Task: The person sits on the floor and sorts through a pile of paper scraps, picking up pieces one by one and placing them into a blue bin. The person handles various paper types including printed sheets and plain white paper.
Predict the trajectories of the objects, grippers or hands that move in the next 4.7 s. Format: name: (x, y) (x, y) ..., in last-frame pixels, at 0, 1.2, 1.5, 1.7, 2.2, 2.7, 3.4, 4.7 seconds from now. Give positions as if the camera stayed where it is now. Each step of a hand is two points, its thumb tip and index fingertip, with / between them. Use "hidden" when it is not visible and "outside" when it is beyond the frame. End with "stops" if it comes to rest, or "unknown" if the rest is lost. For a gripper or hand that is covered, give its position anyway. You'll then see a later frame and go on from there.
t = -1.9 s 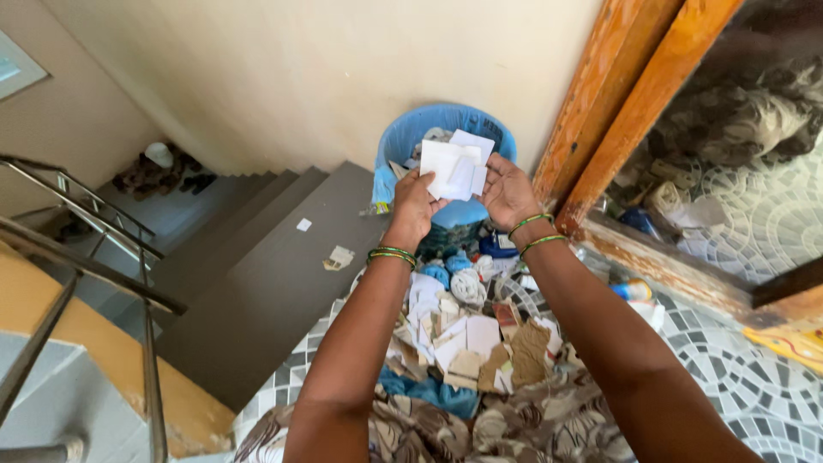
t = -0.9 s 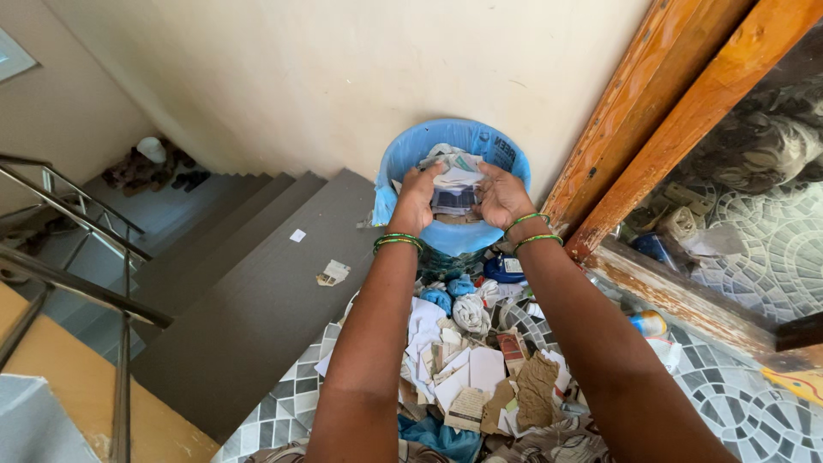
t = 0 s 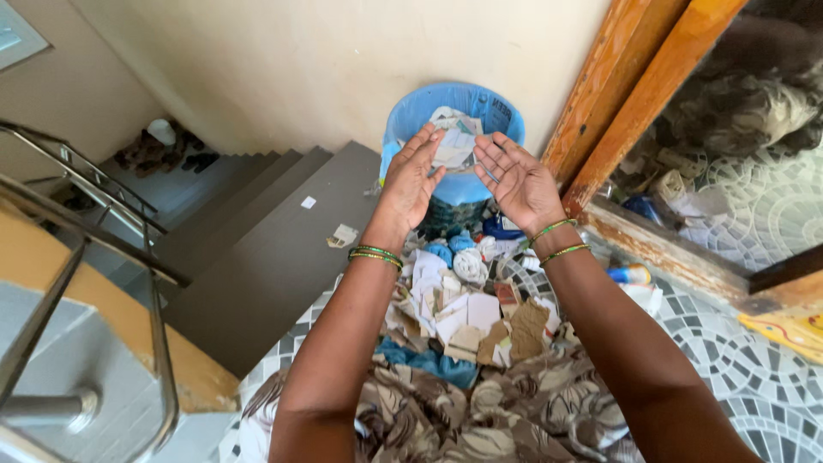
plain white paper sheet: (481, 311) (481, 311) (481, 311) (481, 311) (474, 310) (475, 307) (469, 304) (482, 182)
left hand: (432, 141)/(434, 126) (459, 281)/(454, 267) (459, 298)/(458, 275) (458, 300)/(459, 274) (466, 298)/(460, 272) (468, 305)/(456, 275) (462, 292)/(451, 274) (455, 170)/(455, 163)
right hand: (511, 147)/(494, 135) (479, 283)/(474, 269) (481, 299)/(475, 281) (482, 302)/(476, 283) (477, 292)/(470, 278) (473, 288)/(469, 268) (483, 284)/(483, 262) (508, 176)/(494, 170)

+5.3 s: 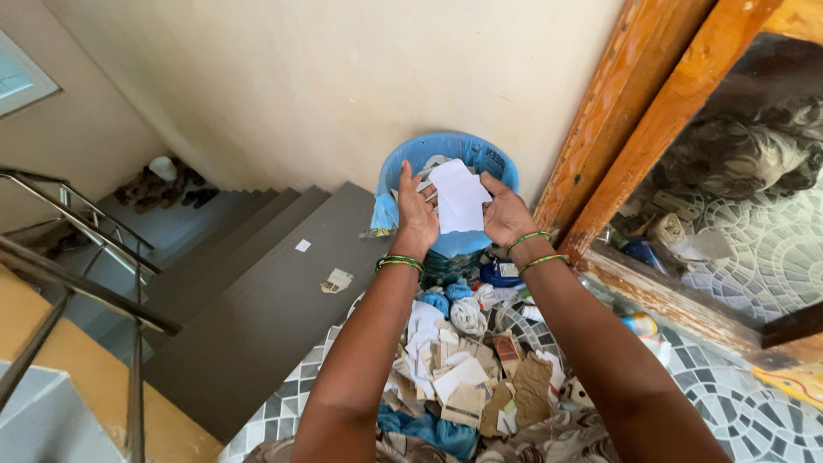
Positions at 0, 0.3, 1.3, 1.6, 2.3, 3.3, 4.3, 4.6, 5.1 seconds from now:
plain white paper sheet: (458, 197) (452, 186) (446, 211) stops
small stack of white paper pieces: (459, 378) (459, 378) (459, 378) (459, 378) (459, 378) (456, 366) (456, 353) (462, 332) (473, 287)
left hand: (404, 164)/(422, 173) (397, 156)/(415, 167) (399, 189)/(449, 176) (391, 253)/(447, 237) (432, 321)/(431, 316) (451, 394)/(456, 348) (452, 355)/(443, 334) (451, 334)/(445, 327) (450, 286)/(450, 278)
right hand: (484, 174)/(471, 178) (502, 155)/(482, 172) (536, 181)/(487, 184) (532, 250)/(488, 247) (474, 329)/(470, 317) (463, 383)/(456, 339) (480, 334)/(483, 314) (478, 340)/(473, 326) (491, 304)/(483, 287)

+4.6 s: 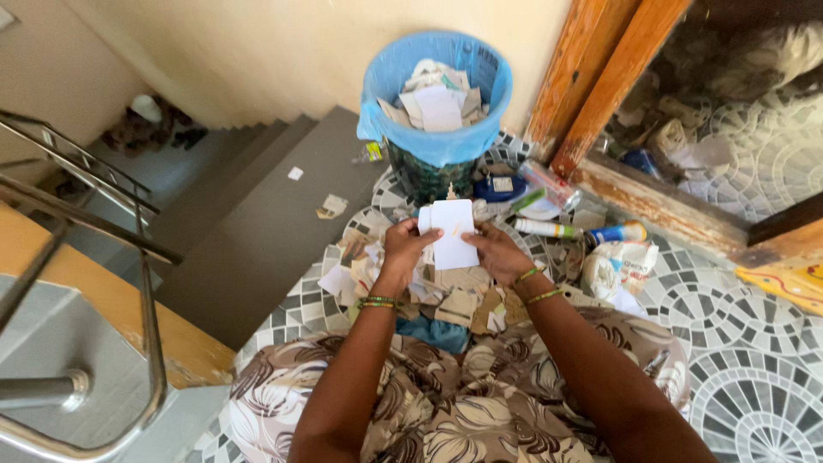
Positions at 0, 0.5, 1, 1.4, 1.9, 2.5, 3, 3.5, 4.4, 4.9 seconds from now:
small stack of white paper pieces: (451, 233) (458, 180) (448, 99) (433, 87) (427, 85) (430, 95) stops
bunch of newspaper and white scraps: hidden (462, 269) (462, 269) (462, 269) (462, 269) (462, 269) (462, 269) (462, 269) (441, 273) (438, 263)
left hand: (441, 233)/(435, 228) (437, 180)/(437, 174) (430, 98)/(431, 89) (416, 75)/(415, 68) (398, 69)/(411, 73) (391, 61)/(386, 75) (381, 90)/(393, 69) (352, 182)/(389, 163) (424, 260)/(410, 248) (420, 261)/(416, 248)
right hand: (466, 236)/(462, 226) (475, 193)/(468, 178) (464, 112)/(457, 103) (444, 96)/(437, 86) (440, 86)/(431, 79) (448, 92)/(460, 81) (478, 115)/(482, 95) (485, 213)/(483, 189) (441, 272)/(437, 248) (438, 282)/(431, 237)

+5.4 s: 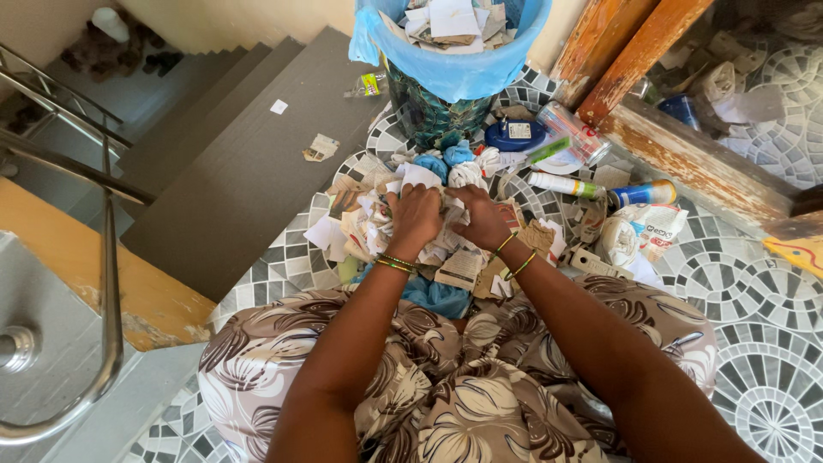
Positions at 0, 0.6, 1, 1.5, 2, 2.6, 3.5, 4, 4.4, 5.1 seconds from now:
bunch of newspaper and white scraps: (450, 216) (456, 186) (470, 162) (468, 115) (471, 15) (462, 27) stops
bunch of large white printed sheets: (419, 176) (419, 176) (419, 176) (419, 176) (419, 176) (419, 176) (419, 176) (419, 176) (420, 213) (424, 214)
left hand: (433, 213)/(434, 206) (456, 178)/(453, 161) (453, 139)/(442, 118) (457, 105)/(460, 96) (457, 9)/(462, 4) outside (434, 74)/(453, 61) (400, 159)/(404, 162) (410, 190)/(402, 191) (419, 204)/(409, 197)
right hand: (452, 229)/(446, 190) (460, 191)/(458, 182) (489, 152)/(483, 144) (501, 112)/(496, 93) (501, 31)/outside (498, 21)/outside (504, 99)/(490, 71) (472, 176)/(470, 166) (443, 206)/(439, 197) (438, 207)/(435, 200)

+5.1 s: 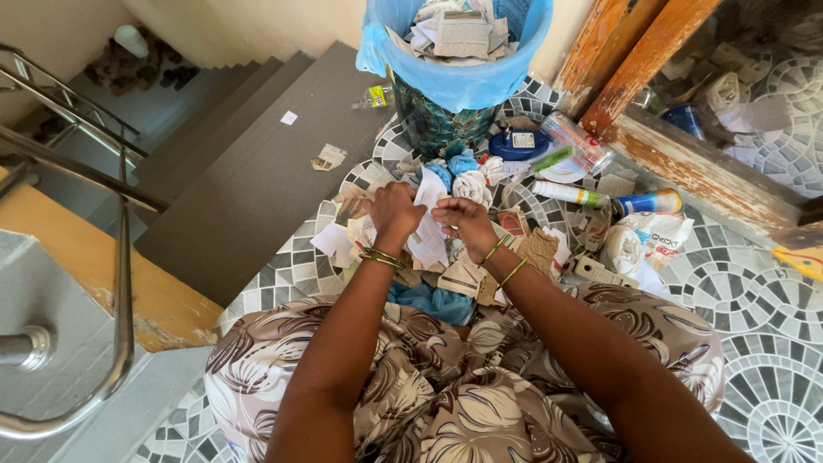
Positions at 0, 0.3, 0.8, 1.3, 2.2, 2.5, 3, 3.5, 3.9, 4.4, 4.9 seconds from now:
bunch of large white printed sheets: (428, 220) (431, 218) (436, 209) (446, 192) (462, 142) (454, 135) (462, 70) (461, 17) (456, 35) (466, 49) (466, 49)
left hand: (424, 210)/(414, 203) (428, 207)/(419, 204) (433, 196)/(422, 196) (441, 178)/(434, 180) (427, 129)/(429, 130) (415, 115)/(415, 118) (420, 52)/(420, 58) (420, 9)/(421, 21) (420, 16)/(418, 23) (426, 25)/(412, 10) (416, 88)/(424, 78)
right hand: (443, 213)/(440, 206) (452, 202)/(450, 197) (477, 189)/(475, 181) (477, 177)/(472, 173) (546, 148)/(501, 140) (502, 159)/(494, 144) (516, 79)/(513, 60) (531, 1)/outside (526, 6)/outside (538, 21)/(551, 1) (573, 141)/(567, 124)

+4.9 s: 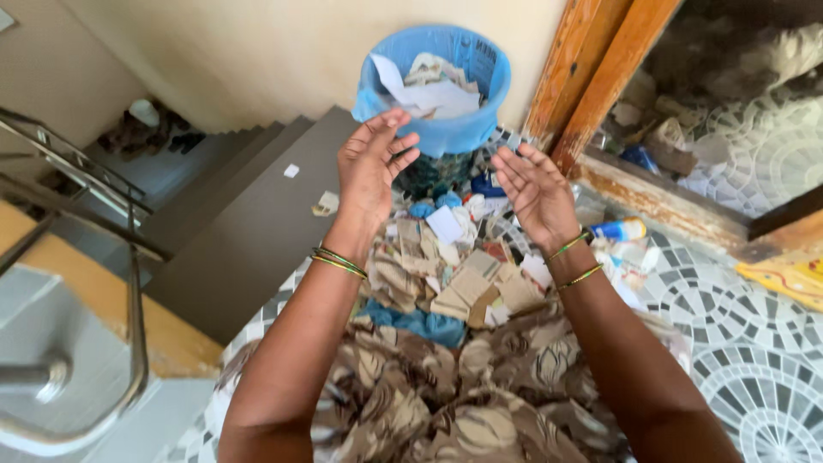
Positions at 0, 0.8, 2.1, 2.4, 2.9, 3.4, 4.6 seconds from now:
printed newspaper strip: (465, 284) (465, 284) (459, 249) (450, 210) (450, 143) (441, 78) (436, 89)
left hand: (390, 122)/(397, 115) (451, 230)/(452, 234) (449, 246)/(446, 241) (436, 212)/(430, 209) (438, 148)/(428, 151) (429, 84)/(421, 89) (419, 85)/(401, 74)
right hand: (529, 164)/(523, 151) (501, 231)/(495, 223) (499, 233)/(495, 225) (487, 243)/(476, 229) (474, 198)/(470, 183) (474, 115)/(480, 100) (454, 108)/(482, 69)

